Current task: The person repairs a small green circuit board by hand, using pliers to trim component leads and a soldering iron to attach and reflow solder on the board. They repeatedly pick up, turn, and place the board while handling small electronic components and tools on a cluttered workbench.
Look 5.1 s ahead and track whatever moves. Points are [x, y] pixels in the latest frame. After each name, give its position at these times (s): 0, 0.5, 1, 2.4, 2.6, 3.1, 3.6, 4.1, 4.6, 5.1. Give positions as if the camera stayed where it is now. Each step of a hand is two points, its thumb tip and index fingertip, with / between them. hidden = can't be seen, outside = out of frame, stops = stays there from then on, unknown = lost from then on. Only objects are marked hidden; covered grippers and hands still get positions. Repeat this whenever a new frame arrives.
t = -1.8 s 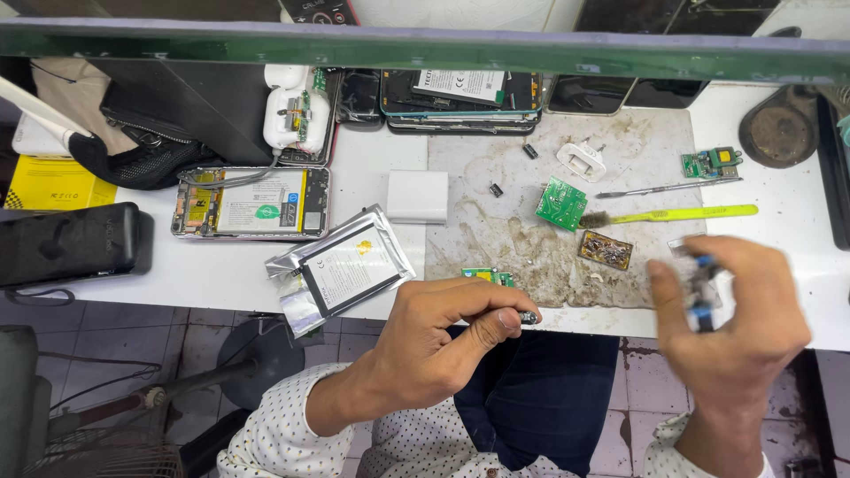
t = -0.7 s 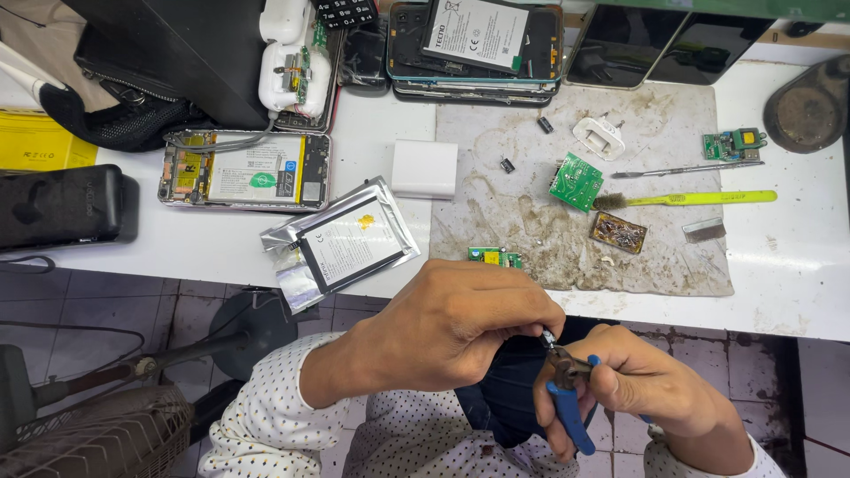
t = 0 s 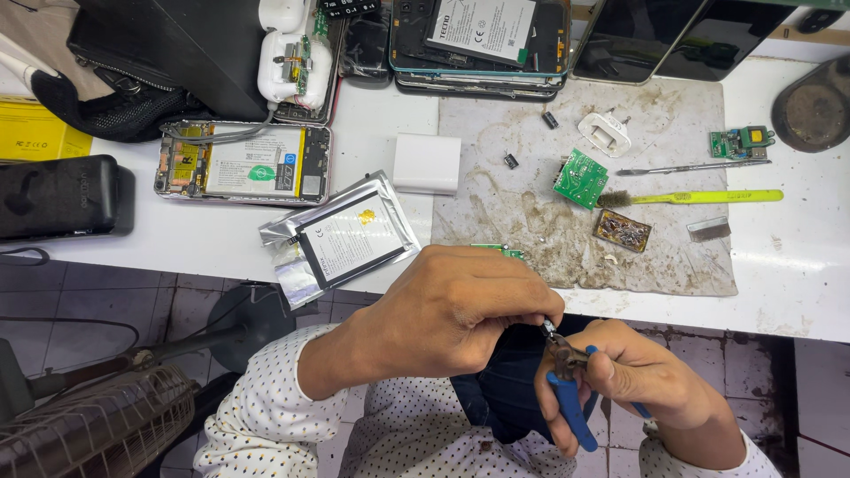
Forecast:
blue-handled cutting pliers: [571, 372] [564, 370] [663, 321] [694, 222] stops
yellow and blue soldering iron: hidden hidden hidden [647, 370] [643, 368] [644, 367] [654, 373] [617, 367] [599, 373] [594, 373]
small black capacitor: [549, 327] [548, 318] [540, 296] [533, 278] [533, 279] [530, 280] [490, 266] [490, 269] [495, 281] [495, 281]
left hand: [527, 322]/[550, 315] [526, 311]/[546, 304] [527, 290]/[533, 288] [519, 272]/[528, 278] [519, 275]/[527, 280] [518, 274]/[526, 281] [478, 258]/[485, 263] [479, 263]/[487, 272] [483, 277]/[490, 285] [486, 279]/[488, 282]
right hand: [607, 360]/[562, 414] [604, 359]/[553, 409] [611, 308]/[623, 270] [697, 398]/[689, 375] [695, 398]/[692, 370] [685, 391]/[693, 373] [673, 385]/[680, 366] [627, 389]/[639, 365] [618, 396]/[633, 378] [616, 401]/[631, 382]

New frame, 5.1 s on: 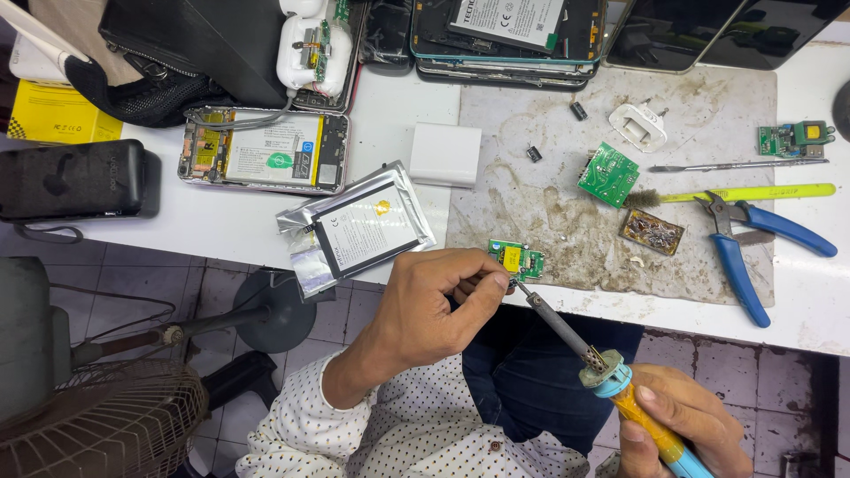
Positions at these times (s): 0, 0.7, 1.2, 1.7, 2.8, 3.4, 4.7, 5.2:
yellow and blue soldering iron: [612, 380] [636, 396] [612, 392] [625, 389] hidden hidden hidden hidden
small green circuit board with yellow transformer: [515, 260] [515, 260] [515, 260] [515, 260] [515, 260] [515, 260] [535, 272] [535, 273]
small black capacitor: [511, 281] [517, 281] [519, 284] [517, 286] [517, 337] [586, 281] [558, 287] [568, 294]
left hand: [501, 279]/[504, 282] [508, 286]/[506, 283] [510, 293]/[508, 283] [508, 293]/[506, 286] [513, 343]/[510, 320] [526, 300]/[510, 247] [545, 316]/[525, 257] [546, 318]/[526, 258]
right hand: [634, 410]/[652, 393] [638, 415]/[665, 395] [628, 419]/[645, 403] [626, 398]/[646, 376] unknown

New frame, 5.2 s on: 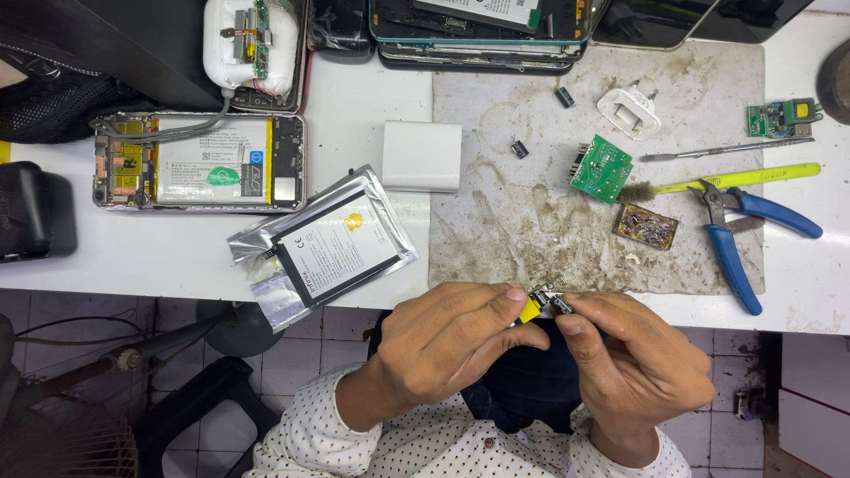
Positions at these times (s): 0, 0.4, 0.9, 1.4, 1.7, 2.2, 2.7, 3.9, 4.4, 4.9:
small green circuit board with yellow transformer: [534, 305] [542, 308] [538, 306] [493, 250] [493, 250] [493, 250] [493, 250] [493, 250] [555, 287] [568, 289]
small black capacitor: [562, 305] [561, 311] [561, 317] [551, 320] [549, 333] [548, 347] [544, 347] [570, 300] [560, 299] [563, 298]
left hand: [544, 343]/[522, 287] [547, 339]/[527, 300] [547, 326]/[523, 287] [532, 315]/[528, 291] [539, 347]/[530, 322] [525, 362]/[528, 334] [522, 350]/[524, 339] [506, 285]/[506, 214] [522, 309]/[534, 241] [529, 317]/[540, 252]
right hand: [565, 304]/[585, 290] [558, 309]/[585, 302] [565, 314]/[589, 305] [555, 322]/[578, 309] [553, 337]/[571, 318] [554, 347]/[571, 330] [541, 342]/[566, 331] [573, 305]/[593, 295] [567, 302]/[594, 288] [563, 298]/[592, 283]

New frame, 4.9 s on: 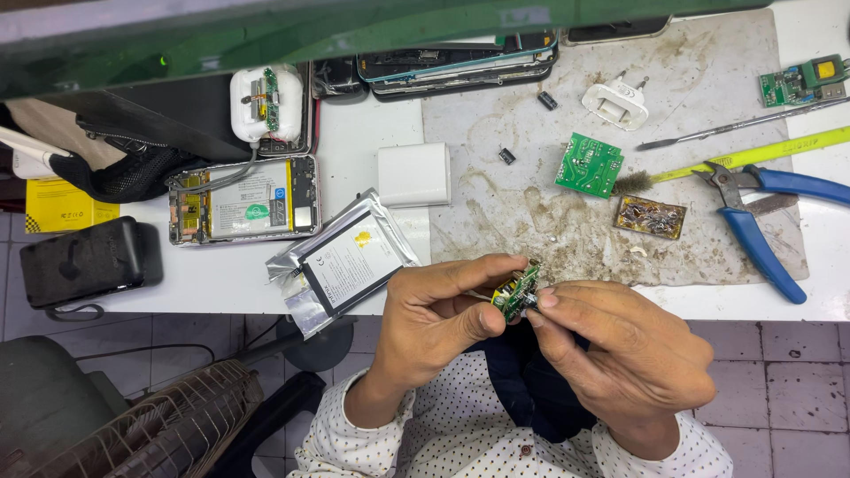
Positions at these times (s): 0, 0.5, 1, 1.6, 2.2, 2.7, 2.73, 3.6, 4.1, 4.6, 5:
small green circuit board with yellow transformer: [517, 291] [514, 297] [506, 306] [497, 313] [497, 316] [493, 320] [492, 319] [492, 334] [464, 327] [469, 339] [487, 326]
small black capacitor: [531, 300] [539, 300] [545, 305] [549, 307] [549, 305] [556, 308] [557, 308] hidden hidden hidden [565, 341]
left hand: [498, 320]/[513, 258] [508, 327]/[519, 265] [508, 340]/[520, 278] [509, 352]/[524, 288] [517, 356]/[529, 291] [520, 362]/[529, 289] [520, 361]/[529, 289] [539, 377]/[519, 302] [540, 373]/[526, 328] [535, 377]/[519, 319] [506, 366]/[513, 295]
right hand: [535, 301]/[555, 284] [540, 301]/[561, 288] [539, 306]/[560, 290] [538, 304]/[562, 292] [542, 306]/[560, 296] [544, 304]/[562, 294] [545, 304]/[564, 293] [568, 316]/[581, 296] [585, 322]/[591, 319] [579, 328]/[586, 315] [540, 341]/[566, 323]

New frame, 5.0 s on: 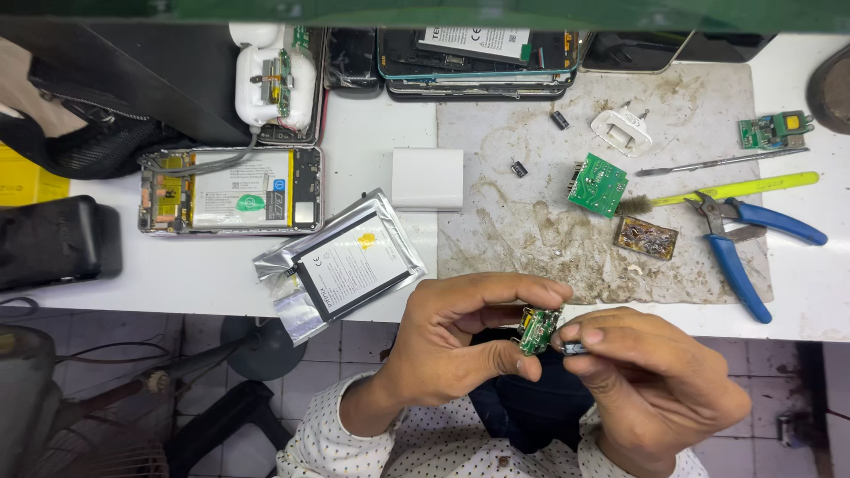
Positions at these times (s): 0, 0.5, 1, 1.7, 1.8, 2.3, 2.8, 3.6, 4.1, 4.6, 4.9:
small green circuit board with yellow transformer: [537, 328] [548, 330] [515, 271] [521, 281] [522, 282] [530, 279] [532, 305] [535, 311] stops
small black capacitor: [574, 348] [572, 351] [573, 254] stops
left hand: [536, 370]/[547, 299] [541, 367]/[549, 293] [521, 297]/[515, 236] [515, 301]/[519, 238] [517, 303]/[521, 238] [527, 297]/[532, 234] [523, 338]/[537, 255] [533, 346]/[535, 276] [533, 347]/[535, 277] [534, 345]/[533, 282] [531, 341]/[531, 283]
right hand: [566, 346]/[593, 328] [580, 331]/[606, 307] [815, 279]/outside outside outside outside [829, 288]/outside [571, 325]/[601, 325] [564, 328]/[597, 326] [552, 328]/[578, 323] [556, 318]/[586, 319]

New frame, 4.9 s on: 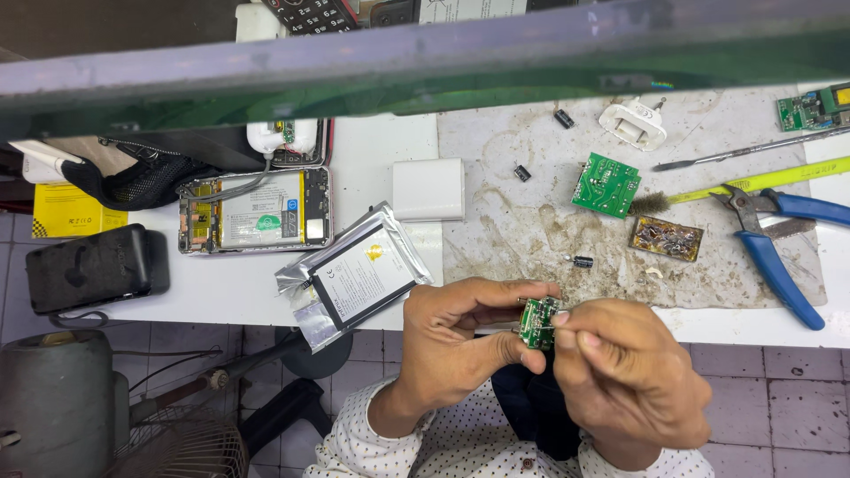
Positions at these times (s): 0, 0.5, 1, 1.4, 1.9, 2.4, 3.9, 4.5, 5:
blue-handled cutting pliers: [756, 218] [756, 218] [756, 218] [756, 218] [756, 218] [756, 218] [594, 386] [571, 362] [595, 359]
small green circuit board with yellow transformer: [538, 323] [562, 333] [579, 346] [577, 345] [549, 336] [530, 311] [528, 314] [531, 321] [530, 312]
thin metal wire lead: [547, 328] hidden hidden hidden [579, 341] [563, 321] [554, 348] [551, 364] hidden
left hand: [534, 353]/[534, 295] [596, 362]/[554, 292] [601, 366]/[561, 308] [597, 382]/[562, 311] [566, 372]/[557, 293] [525, 349]/[539, 267] [510, 348]/[542, 273] [513, 350]/[548, 287] [512, 343]/[544, 269]
right hand: [556, 330]/[583, 332] [615, 318]/[634, 326] [636, 319]/[645, 320] [639, 318]/[652, 334] [610, 337]/[633, 348] [597, 332]/[731, 273] [680, 375]/[563, 423] [649, 352]/[541, 404] [654, 345]/[567, 402]

